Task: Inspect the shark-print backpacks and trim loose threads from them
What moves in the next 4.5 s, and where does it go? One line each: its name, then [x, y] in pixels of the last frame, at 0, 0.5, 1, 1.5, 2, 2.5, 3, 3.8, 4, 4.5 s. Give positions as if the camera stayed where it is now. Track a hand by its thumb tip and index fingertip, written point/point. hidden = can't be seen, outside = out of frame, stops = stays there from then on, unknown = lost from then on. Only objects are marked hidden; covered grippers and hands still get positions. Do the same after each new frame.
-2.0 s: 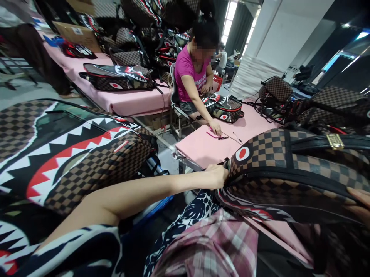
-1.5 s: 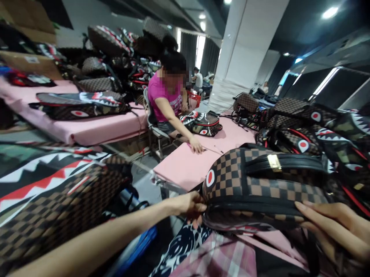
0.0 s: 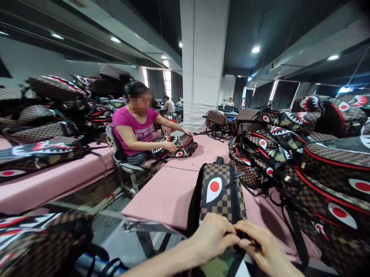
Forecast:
checkered and camouflage shark-print backpack: [223, 223] [228, 253] [227, 264] [237, 249] [233, 246] [234, 244] [229, 247] [228, 250] [226, 250] [222, 252]
small black thread snips: [253, 245] [255, 268] outside outside hidden hidden hidden hidden hidden hidden
left hand: [234, 235]/[233, 238] [234, 253]/[248, 229] [238, 249]/[243, 235] outside outside outside outside outside outside outside
right hand: [239, 242]/[231, 230] outside/[244, 276] outside outside outside outside outside outside outside outside/[234, 258]

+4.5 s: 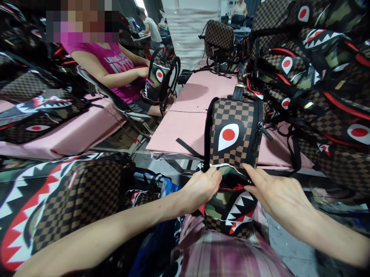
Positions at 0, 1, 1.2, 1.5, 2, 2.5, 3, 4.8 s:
checkered and camouflage shark-print backpack: [232, 165] [231, 165] [230, 165] [230, 164] [231, 164] [230, 164] [232, 164] [228, 146]
left hand: [218, 181]/[217, 184] [216, 182]/[215, 183] [217, 181]/[216, 182] [215, 180]/[216, 182] [214, 180]/[217, 182] [212, 176]/[213, 181] [179, 164]/[178, 170] [207, 141]/[211, 137]
right hand: [248, 184]/[243, 169] [231, 185]/[236, 188] [230, 184]/[236, 188] [234, 183]/[235, 187] [232, 182]/[238, 186] [236, 181]/[236, 179] [250, 189]/[241, 187] unknown

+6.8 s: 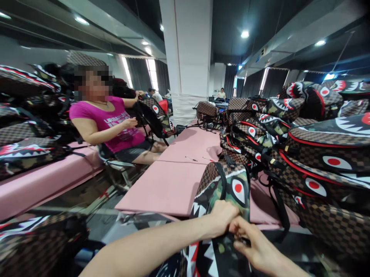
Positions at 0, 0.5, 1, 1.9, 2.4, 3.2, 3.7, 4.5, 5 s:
checkered and camouflage shark-print backpack: [221, 223] [222, 234] [221, 226] [221, 224] [221, 225] [227, 224] stops
small black thread snips: [243, 240] [249, 246] [246, 249] [240, 254] [252, 226] hidden hidden hidden hidden
left hand: [230, 220]/[231, 222] [224, 251]/[222, 234] [215, 262]/[217, 272] [214, 267]/[224, 271] [215, 268]/[227, 270] [222, 273]/[235, 271] outside/[236, 270] stops
right hand: [238, 243]/[230, 233] [237, 258]/[239, 246] [238, 273]/outside [246, 244]/[231, 239] [249, 236]/[247, 218] [248, 239]/[249, 244] [243, 242]/[248, 248] [237, 241]/[242, 246] [238, 241]/[242, 245]

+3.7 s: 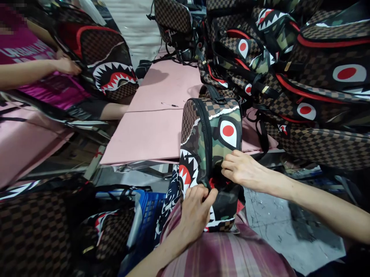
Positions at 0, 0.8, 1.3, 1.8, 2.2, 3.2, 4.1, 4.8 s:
checkered and camouflage shark-print backpack: [210, 163] [210, 163] [210, 162] [209, 161] [210, 159] [208, 159] [209, 156] [206, 155]
small black thread snips: hidden hidden hidden [238, 157] [236, 169] [230, 197] [224, 215] [225, 205]
left hand: [206, 198]/[217, 191] [206, 197]/[216, 190] [206, 196]/[216, 190] [205, 197]/[214, 191] [208, 197]/[217, 192] [202, 197]/[212, 192] [201, 198]/[209, 192] [206, 185]/[209, 182]
right hand: [224, 173]/[229, 176] [219, 173]/[224, 175] [219, 173]/[224, 175] [235, 163]/[234, 162] [224, 173]/[228, 177] [229, 189]/[224, 180] [225, 195]/[221, 194] [224, 188]/[219, 186]

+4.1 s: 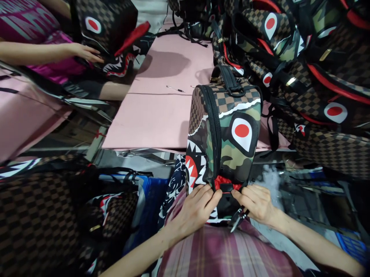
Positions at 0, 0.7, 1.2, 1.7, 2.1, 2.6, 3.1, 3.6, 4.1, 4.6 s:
checkered and camouflage shark-print backpack: [223, 154] [220, 153] [214, 158] [210, 161] [213, 158] [212, 163] [223, 102] [214, 92] [220, 92] [202, 111]
small black thread snips: [238, 219] [240, 210] [218, 176] [218, 198] [215, 171] [228, 181] [271, 188] [263, 109] [288, 61] outside
left hand: [212, 198]/[221, 192] [219, 186]/[223, 184] [192, 162]/[186, 146] [187, 169]/[187, 153] [188, 165]/[189, 154] [206, 96]/[202, 99] [184, 85]/[193, 88] [206, 101]/[210, 91] [208, 105]/[210, 91] [151, 94]/[162, 97]
right hand: [240, 199]/[234, 196] [239, 192]/[233, 189] [230, 167]/[219, 163] [223, 186]/[209, 189] [218, 162]/[214, 166] [225, 167]/[221, 163] [261, 151]/[259, 148] [260, 82]/[244, 62] [292, 37]/[283, 19] outside

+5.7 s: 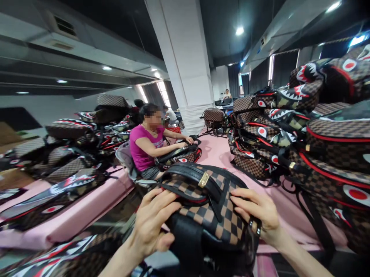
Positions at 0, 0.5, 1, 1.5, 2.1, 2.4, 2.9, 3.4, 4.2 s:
checkered and camouflage shark-print backpack: [207, 215] [212, 226] [211, 234] [213, 242] [208, 251] [205, 257] [184, 255] [198, 227] [205, 218]
small black thread snips: [254, 225] outside [273, 229] hidden hidden hidden hidden hidden hidden
left hand: [169, 241]/[181, 208] [178, 249]/[185, 212] [181, 250]/[188, 209] [203, 246]/[203, 193] [238, 272]/[242, 232] outside/[240, 238] [191, 262]/[199, 230] [208, 212]/[205, 193] [188, 176]/[188, 171]
right hand: [240, 210]/[232, 202] outside [253, 210]/[244, 200] [220, 173]/[214, 168] [221, 242]/[203, 233] [223, 243]/[204, 234] [203, 207]/[198, 197] [202, 187]/[192, 171] [204, 160]/[216, 166]

